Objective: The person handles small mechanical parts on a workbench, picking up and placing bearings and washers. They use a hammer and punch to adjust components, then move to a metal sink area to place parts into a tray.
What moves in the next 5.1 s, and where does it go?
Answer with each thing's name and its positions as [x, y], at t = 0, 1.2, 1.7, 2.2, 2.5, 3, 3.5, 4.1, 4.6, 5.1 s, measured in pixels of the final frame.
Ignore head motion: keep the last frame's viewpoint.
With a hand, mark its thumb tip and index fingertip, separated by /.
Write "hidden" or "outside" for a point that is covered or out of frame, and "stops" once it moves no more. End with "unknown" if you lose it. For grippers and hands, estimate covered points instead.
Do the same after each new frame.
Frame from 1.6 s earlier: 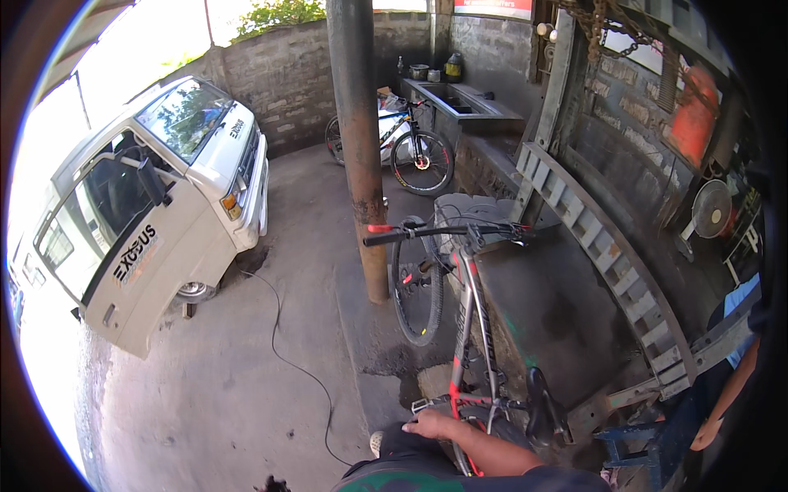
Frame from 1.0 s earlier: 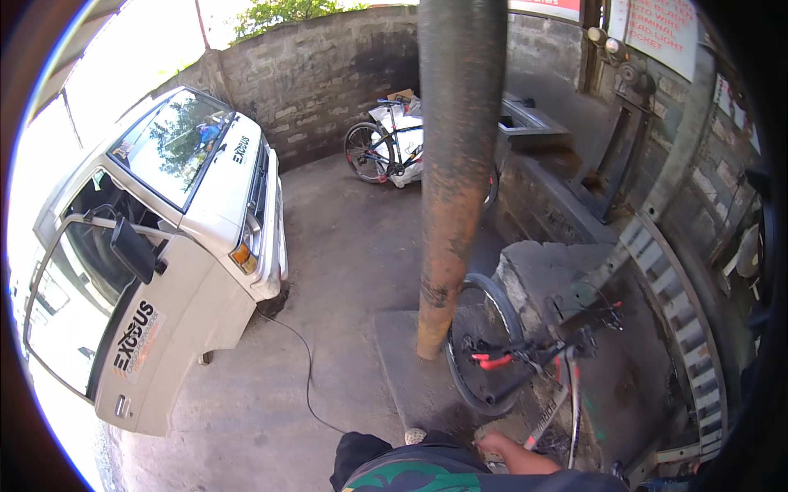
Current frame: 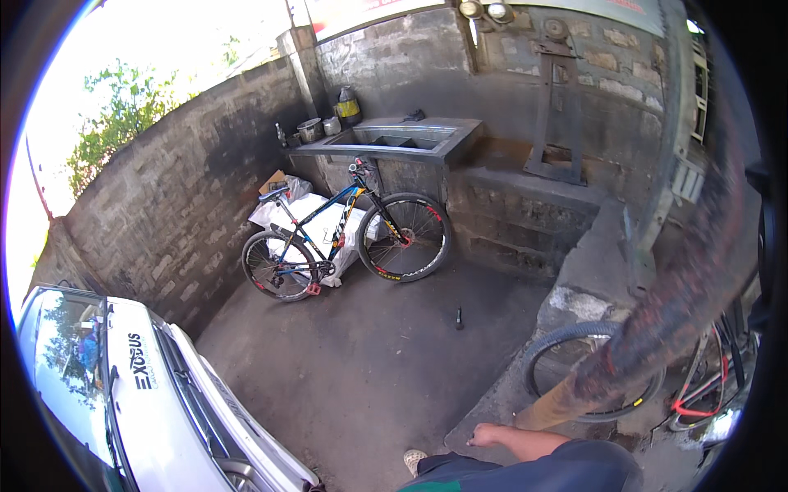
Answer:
small metal spring and pin: hidden [482, 309] [471, 203] [447, 153] [449, 150] [452, 146] [448, 137] stops
round metal bearing housing: hidden [372, 231] [397, 199] [398, 178] [398, 178] [423, 158] [444, 152] stops
small round metal bearing: hidden hidden hidden hidden hidden hidden hidden [436, 149] [451, 142] [456, 141]
metal gear part with lever arm: hidden [362, 249] [388, 212] [393, 192] [395, 193] [423, 171] [439, 168] [434, 164] stops
left hand: outside/[310, 478] [366, 226]/[376, 230] [392, 195]/[399, 201] [393, 176]/[397, 182] [392, 175]/[392, 185] [418, 155]/[419, 164] [434, 155]/[441, 159] [432, 155]/[437, 157] stops
right hand: [464, 443]/[476, 436] [486, 311]/[487, 309] [472, 211]/[471, 211] [451, 157]/[450, 160] [449, 151]/[451, 154] [455, 148]/[453, 147] [441, 152]/[443, 149] [442, 155]/[434, 149] [452, 147]/[451, 144] [443, 158]/[442, 155]

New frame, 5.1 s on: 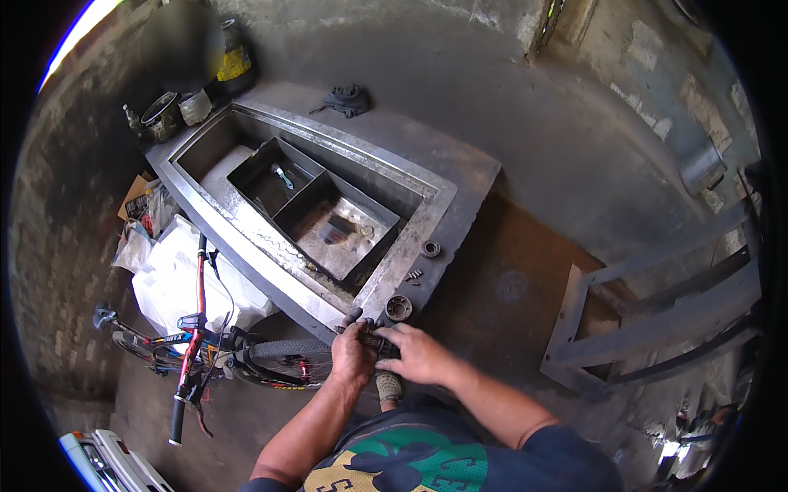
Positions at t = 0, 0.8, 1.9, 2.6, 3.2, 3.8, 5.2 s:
black and blue mountain bike with red handlebar: [187, 341] [187, 341] [187, 341] [187, 341] [181, 342] [188, 339] [150, 396]
metal gear part with lever arm: [373, 341] [420, 283] [417, 272] stops
left hand: [363, 321]/[361, 307] [402, 334]/[369, 299] outside [101, 365]/[87, 359] [104, 292]/[97, 285] [106, 290]/[100, 281] [74, 357]/[85, 358]
right hand: [381, 363]/[380, 331] [429, 297]/[434, 272] [374, 326]/[384, 305] [177, 418]/[189, 382] [206, 424]/[210, 394] [208, 412]/[214, 372] [181, 483]/outside

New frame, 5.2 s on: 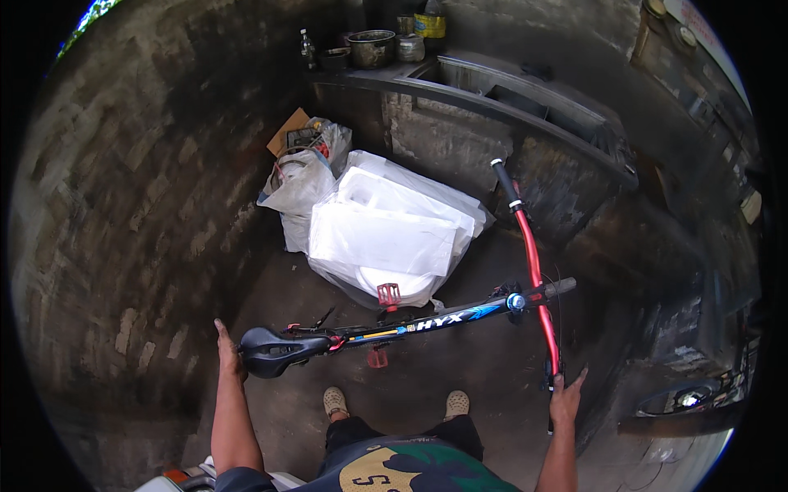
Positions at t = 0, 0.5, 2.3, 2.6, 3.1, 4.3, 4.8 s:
black and blue mountain bike with red handlebar: [412, 327] [307, 319] [315, 264] [315, 264] [315, 264] hidden hidden
left hand: [215, 320]/[223, 329] [152, 296]/[159, 310] [286, 398]/[285, 385] [362, 370]/[350, 354] [537, 253]/[532, 247] [542, 130]/[524, 130] [490, 111]/[473, 118]
right hand: [557, 374]/[587, 367] [414, 347]/[474, 332] [488, 399]/[522, 371] [542, 435]/[563, 422] [591, 330]/[601, 323] [587, 142]/[589, 144] [537, 117]/[544, 128]

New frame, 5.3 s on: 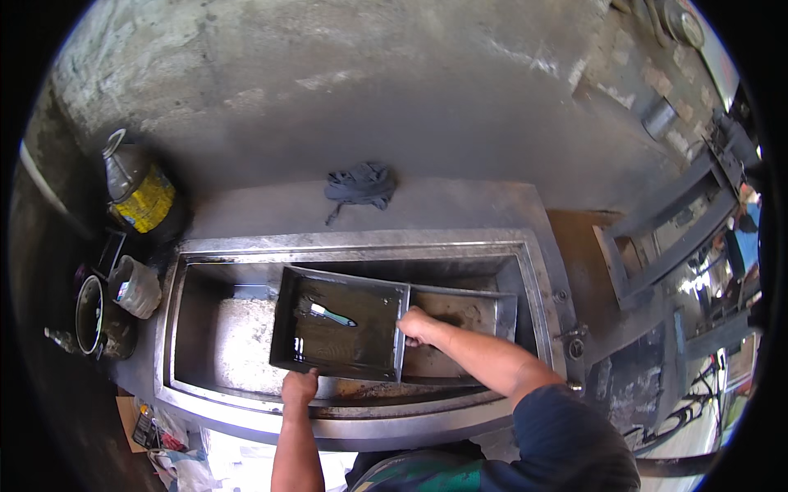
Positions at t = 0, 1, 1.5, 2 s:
two-compartment metal tray: [396, 330] [401, 304] [448, 342] [451, 358]
left hand: [320, 368]/[304, 377] [384, 353]/[343, 347] [407, 370]/[357, 333] [363, 376]/[365, 360]
right hand: [404, 326]/[399, 329] [406, 283]/[403, 291] [441, 297]/[433, 299] [441, 323]/[434, 319]

